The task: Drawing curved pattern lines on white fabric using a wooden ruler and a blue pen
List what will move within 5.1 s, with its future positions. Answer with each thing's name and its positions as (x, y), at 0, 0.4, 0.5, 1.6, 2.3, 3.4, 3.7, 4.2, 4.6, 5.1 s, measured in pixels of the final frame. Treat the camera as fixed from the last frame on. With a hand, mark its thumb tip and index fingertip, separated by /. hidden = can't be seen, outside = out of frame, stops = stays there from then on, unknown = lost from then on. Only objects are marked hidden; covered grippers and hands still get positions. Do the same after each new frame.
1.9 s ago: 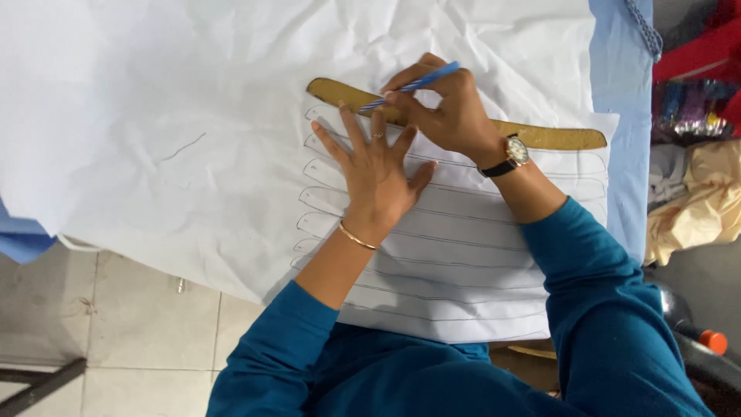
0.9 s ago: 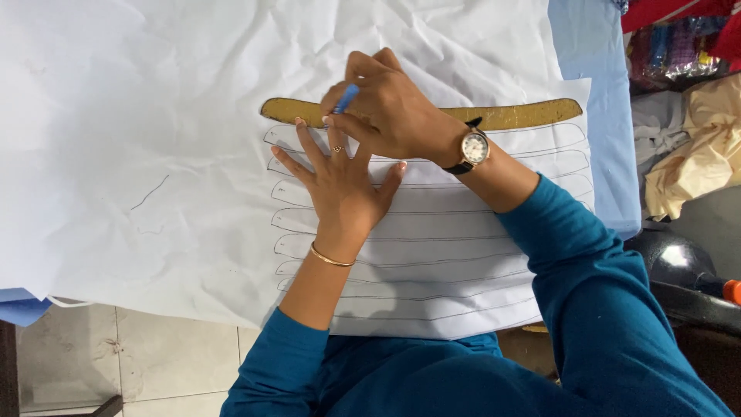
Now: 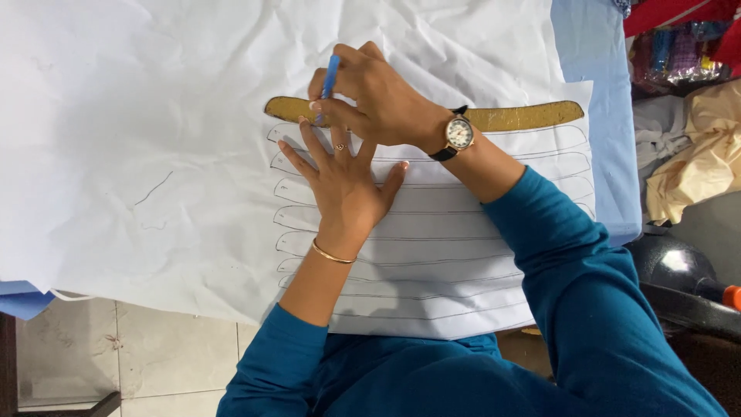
blue pen: (328, 88) (386, 52) (400, 70) (377, 119) (376, 118) (398, 101) (419, 75) (442, 136) stops
left hand: (406, 156)/(371, 109) (405, 156)/(376, 114) (404, 156)/(377, 114) (405, 155)/(372, 121) (407, 155)/(370, 122) (410, 156)/(381, 118) (409, 155)/(383, 112) (407, 164)/(379, 120) (351, 143)/(377, 124) (332, 92)/(379, 120)
right hand: (314, 104)/(321, 112) (365, 65)/(365, 73) (381, 79)/(381, 85) (355, 128)/(354, 120) (358, 123)/(356, 123) (378, 111)/(388, 123) (394, 83)/(392, 88) (444, 130)/(436, 125) (447, 130)/(443, 125) (446, 129)/(436, 117)

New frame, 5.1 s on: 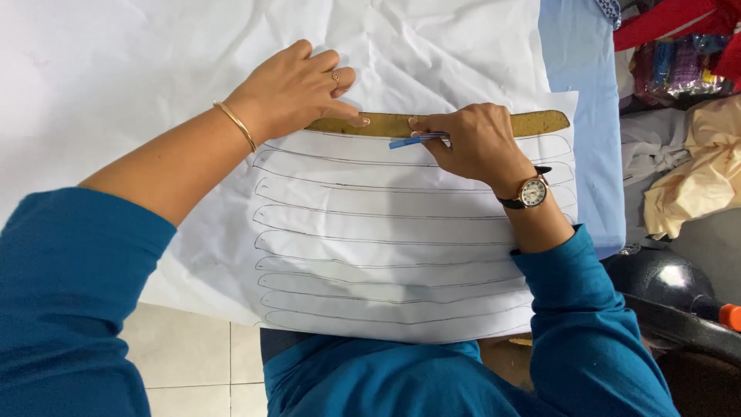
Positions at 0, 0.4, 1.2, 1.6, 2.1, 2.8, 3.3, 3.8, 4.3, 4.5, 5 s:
blue pen: (426, 138) (429, 131) (427, 124) (427, 126) (396, 125) (534, 81) (501, 135) (498, 136) (498, 134) (497, 133) (566, 103)
left hand: (313, 92)/(360, 121) (316, 95)/(377, 123) (309, 93)/(376, 124) (313, 91)/(376, 123) (304, 100)/(359, 116) (308, 84)/(383, 122) (307, 84)/(382, 124) (338, 119)/(376, 128) (377, 103)/(390, 113) (385, 92)/(450, 127) (394, 84)/(455, 134)
right hand: (425, 132)/(416, 120) (428, 127)/(418, 120) (399, 132)/(407, 126) (398, 134)/(403, 126) (370, 132)/(374, 127) (515, 87)/(505, 96) (502, 126)/(491, 121) (495, 129)/(493, 130) (495, 128)/(491, 125) (496, 128)/(493, 126) (547, 101)/(520, 99)

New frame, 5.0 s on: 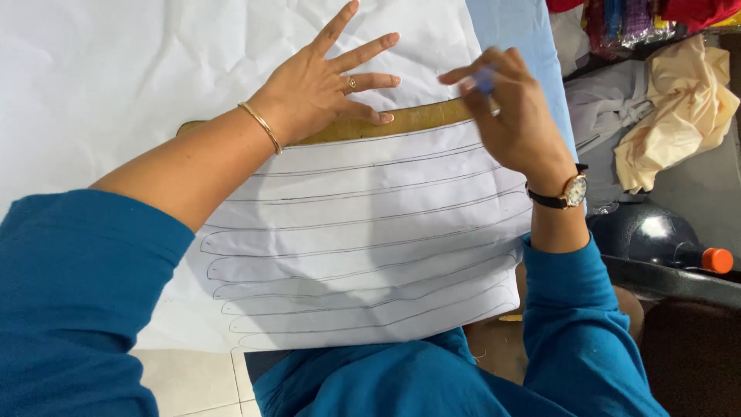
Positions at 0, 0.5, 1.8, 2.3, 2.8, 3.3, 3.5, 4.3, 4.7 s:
blue pen: (484, 81) (469, 110) (477, 114) (486, 112) (480, 114) (480, 115) (481, 115) (537, 108) (528, 107)
left hand: (319, 84)/(392, 126) (318, 90)/(391, 123) (311, 91)/(393, 122) (315, 91)/(388, 123) (332, 108)/(393, 122) (371, 117)/(371, 117) (367, 119)/(407, 98) (376, 94)/(448, 116) (388, 92)/(448, 116)
right hand: (463, 82)/(441, 82) (446, 105)/(451, 114) (452, 114)/(458, 117) (495, 103)/(473, 90) (483, 109)/(470, 99) (486, 109)/(471, 99) (487, 110)/(471, 99) (519, 94)/(511, 109) (506, 94)/(507, 111)

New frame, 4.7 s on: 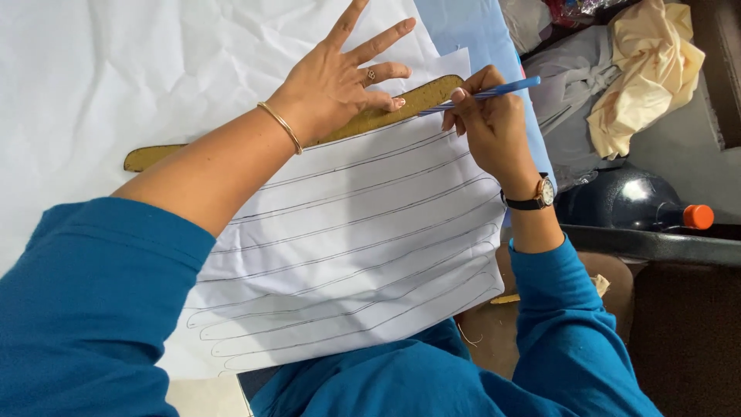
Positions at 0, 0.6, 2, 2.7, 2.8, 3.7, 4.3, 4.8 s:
blue pen: (479, 97) (422, 113) (473, 99) (555, 75) (540, 85) (516, 90) stops
left hand: (341, 97)/(407, 113) (328, 101)/(393, 113) (353, 88)/(429, 106) (358, 91)/(445, 100) (362, 97)/(445, 100) (361, 93)/(445, 99) stops
right hand: (456, 87)/(460, 103) (400, 108)/(403, 126) (503, 92)/(465, 83) (553, 58)/(512, 76) (529, 71)/(504, 83) (503, 75)/(486, 85) (502, 73)/(489, 86) (500, 73)/(492, 95)

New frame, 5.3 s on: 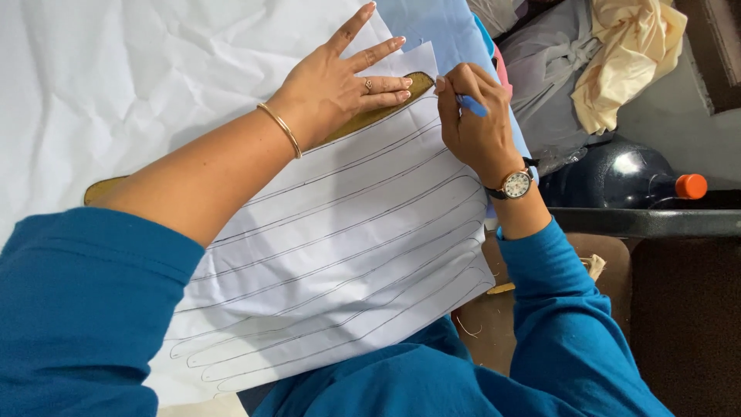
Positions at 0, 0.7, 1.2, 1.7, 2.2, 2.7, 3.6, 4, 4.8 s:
blue pen: (465, 102) (430, 106) (434, 97) (461, 79) (560, 59) (628, 87) (662, 96) (557, 77) (573, 62)
curved wooden ruler: (271, 146) (271, 146) (271, 146) (271, 146) (190, 132) (130, 79) (159, 97) (85, 151) (77, 154)
left hand: (324, 96)/(408, 100) (317, 103)/(408, 100) (317, 108)/(409, 99) (319, 104)/(409, 99) (232, 79)/(335, 55) (111, 86)/(95, 51) (165, 114)/(144, 74) (89, 173)/(59, 137) (78, 179)/(48, 141)
right hand: (443, 78)/(452, 100) (401, 93)/(418, 115) (406, 88)/(415, 111) (439, 65)/(432, 97) (559, 36)/(530, 50) (618, 60)/(606, 72) (673, 82)/(646, 66) (543, 60)/(524, 56) (564, 36)/(547, 33)

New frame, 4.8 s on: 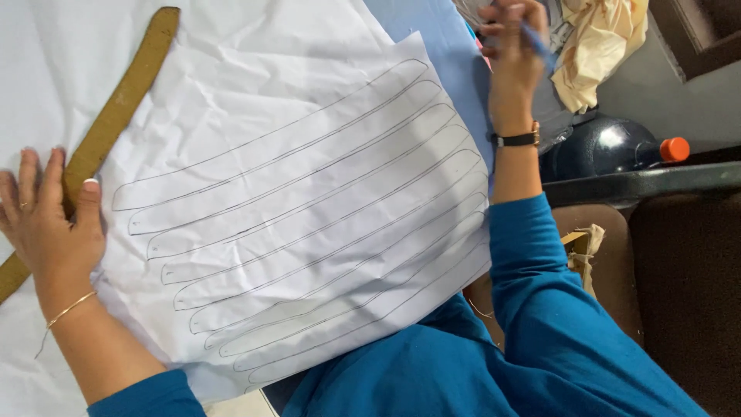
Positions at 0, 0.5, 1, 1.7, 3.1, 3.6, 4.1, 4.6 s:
blue pen: (527, 32) (295, 67) (107, 144) (121, 151) (263, 70) (373, 10) (385, 33) (397, 2)
curved wooden ruler: (87, 160) (64, 164) (54, 172) (54, 172) (56, 177) (209, 112) (222, 115) (230, 121)
left hand: (89, 183)/(59, 151) (105, 177)/(50, 138) (88, 183)/(34, 149) (95, 180)/(42, 145) (72, 187)/(43, 167) (222, 126)/(206, 96) (247, 142)/(216, 100) (253, 145)/(228, 101)
right hand: (516, 9)/(501, 10) (259, 70)/(242, 64) (92, 175)/(74, 182) (105, 179)/(103, 183) (223, 72)/(229, 77) (325, 37)/(333, 16) (357, 47)/(363, 25) (372, 53)/outside

